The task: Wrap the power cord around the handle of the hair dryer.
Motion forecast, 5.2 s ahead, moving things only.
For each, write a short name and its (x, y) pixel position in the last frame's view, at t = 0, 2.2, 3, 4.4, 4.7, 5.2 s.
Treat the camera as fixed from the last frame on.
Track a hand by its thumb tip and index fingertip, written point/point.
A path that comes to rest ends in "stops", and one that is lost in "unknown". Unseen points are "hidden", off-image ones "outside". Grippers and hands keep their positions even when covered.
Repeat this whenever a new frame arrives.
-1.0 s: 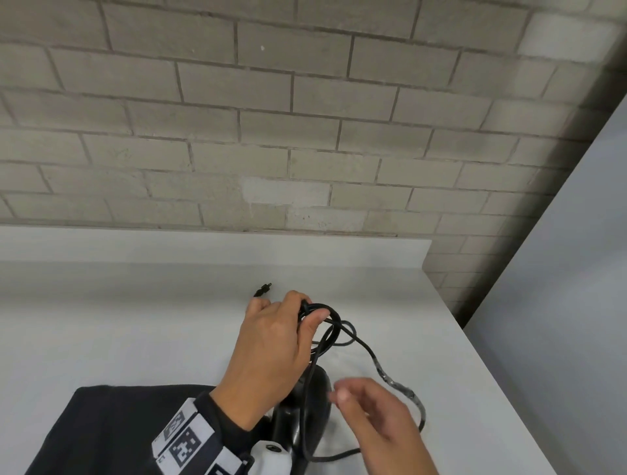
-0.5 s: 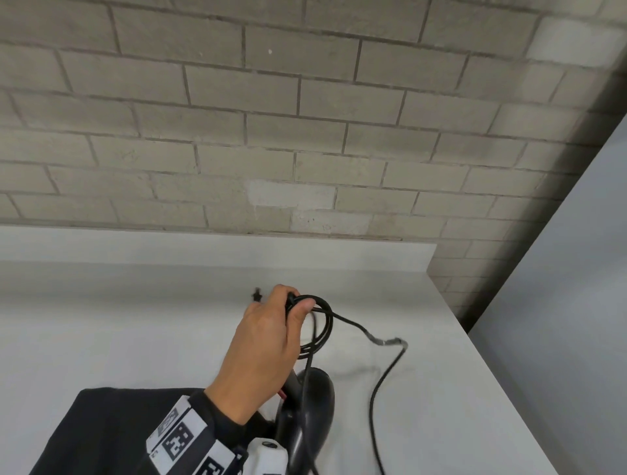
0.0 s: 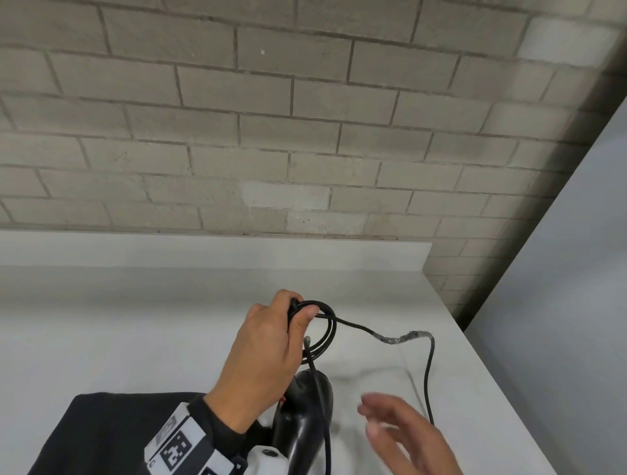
black power cord: (328, 328) (331, 331) (340, 345) (352, 361) (350, 360) (342, 341)
left hand: (312, 314)/(310, 313) (307, 317)/(311, 325) (316, 322)/(315, 329) (327, 339)/(329, 347) (335, 356)/(325, 351) (335, 342)/(326, 348)
right hand: (366, 427)/(360, 393) (386, 459)/(387, 412) (361, 363)/(352, 357) (338, 375)/(332, 370) (338, 373)/(330, 367) (336, 362)/(332, 345)

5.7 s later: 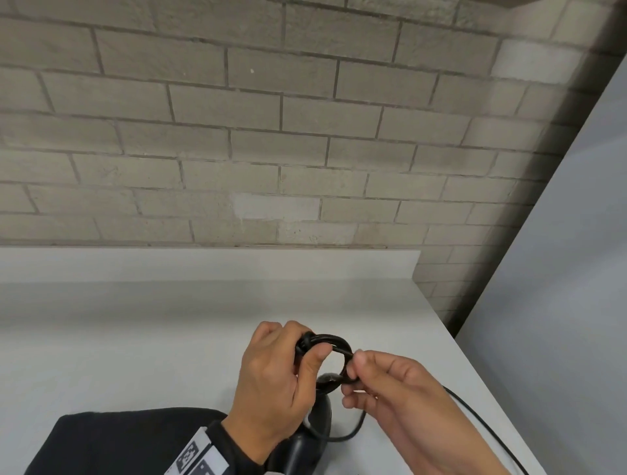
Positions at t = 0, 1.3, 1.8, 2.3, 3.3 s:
black power cord: (343, 355) (346, 345) (350, 353) (332, 339) (337, 343)
left hand: (321, 339)/(314, 347) (314, 315)/(313, 316) (328, 323)/(323, 322) (315, 311)/(309, 314) (318, 314)/(309, 325)
right hand: (353, 357)/(345, 382) (342, 379)/(345, 370) (432, 380)/(402, 371) (381, 385)/(381, 369) (353, 463)/(346, 431)

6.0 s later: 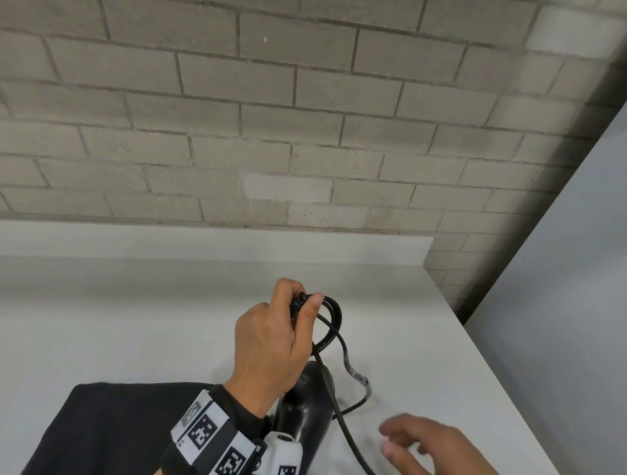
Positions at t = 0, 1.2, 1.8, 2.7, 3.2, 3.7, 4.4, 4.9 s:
black power cord: (333, 325) (338, 328) (341, 332) (332, 323) (330, 317) (327, 322) (354, 358) (354, 356)
black hair dryer: (307, 408) (307, 408) (307, 408) (300, 407) (276, 406) (277, 405) (276, 426) (275, 430)
left hand: (313, 293)/(303, 300) (317, 294)/(305, 302) (321, 301)/(309, 308) (299, 283)/(296, 293) (306, 282)/(299, 289) (299, 288)/(291, 290) (351, 338)/(316, 324) (327, 318)/(312, 323)
right hand: (375, 446)/(376, 451) (439, 442)/(430, 452) (420, 399)/(407, 374) (357, 394)/(359, 407) (429, 338)/(429, 339) (338, 386)/(340, 374) (335, 283)/(335, 292) (350, 309)/(333, 314)

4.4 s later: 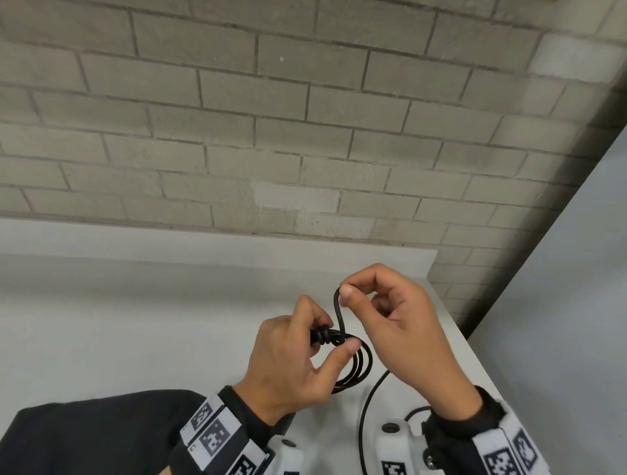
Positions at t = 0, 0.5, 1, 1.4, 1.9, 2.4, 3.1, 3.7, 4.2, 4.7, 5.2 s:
black power cord: (360, 360) (359, 358) (357, 347) (363, 352) (354, 343) (356, 334) (357, 347) (359, 343) (363, 348) (365, 342) (357, 342)
left hand: (357, 341)/(324, 327) (336, 321)/(320, 326) (332, 315)/(319, 319) (341, 315)/(337, 320) (328, 305)/(322, 323) (342, 312)/(329, 320) (344, 332)/(332, 319) (340, 322)/(330, 319) (339, 317)/(335, 314) (343, 314)/(336, 311) (335, 307)/(327, 307)
right hand: (343, 288)/(343, 296) (357, 314)/(340, 318) (329, 371)/(339, 360) (326, 382)/(344, 367) (328, 370)/(329, 343) (332, 372)/(323, 368) (385, 345)/(363, 346) (332, 382)/(333, 365) (454, 376)/(396, 361) (369, 446)/(365, 363) (403, 389)/(382, 379)

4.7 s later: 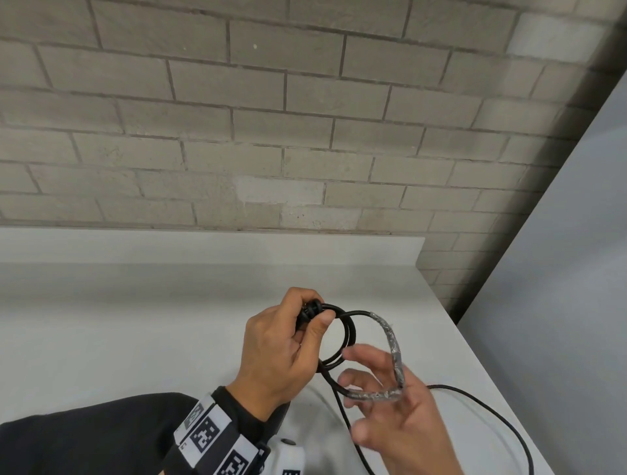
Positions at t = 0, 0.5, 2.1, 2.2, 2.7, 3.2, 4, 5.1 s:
black power cord: (349, 335) (340, 335) (309, 315) (312, 318) (329, 325) (328, 325) (327, 326) (304, 317)
black hair dryer: (276, 418) (273, 413) (261, 391) (262, 395) (269, 408) (268, 407) (267, 406) (261, 394)
left hand: (325, 308)/(319, 305) (317, 301)/(310, 302) (288, 288)/(282, 290) (289, 290)/(284, 292) (311, 301)/(302, 300) unknown
right hand: (354, 440)/(351, 356) (387, 380)/(367, 371) unknown

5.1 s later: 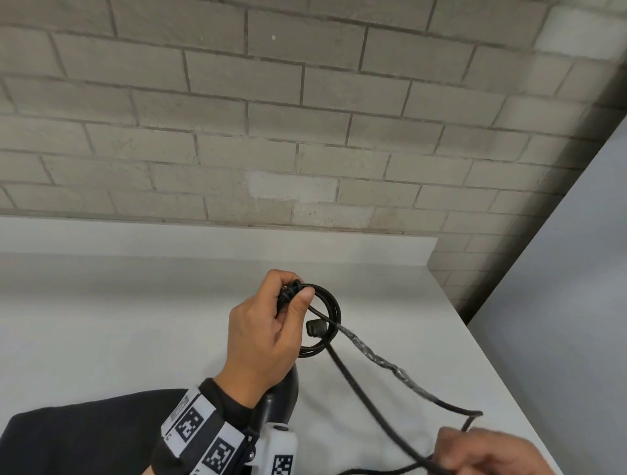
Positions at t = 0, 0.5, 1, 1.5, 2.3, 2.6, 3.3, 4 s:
black power cord: (333, 323) (338, 331) (333, 332) (321, 329) (343, 341) (354, 353) (355, 365) (362, 346)
black hair dryer: (280, 399) (284, 406) (282, 407) (274, 400) (284, 413) (286, 419) (284, 427) (285, 434)
left hand: (306, 292)/(302, 293) (321, 297)/(314, 294) (315, 298)/(305, 294) (300, 292)/(293, 293) (321, 301)/(314, 306) (328, 309)/(326, 320) (337, 330)/(316, 334) (340, 317)/(336, 318)
right hand: (410, 296)/(378, 426) outside (397, 429)/(350, 391) (410, 451)/(410, 459) (363, 375)/(362, 365) (389, 327)/(384, 327) (341, 318)/(335, 327) (335, 374)/(344, 364)

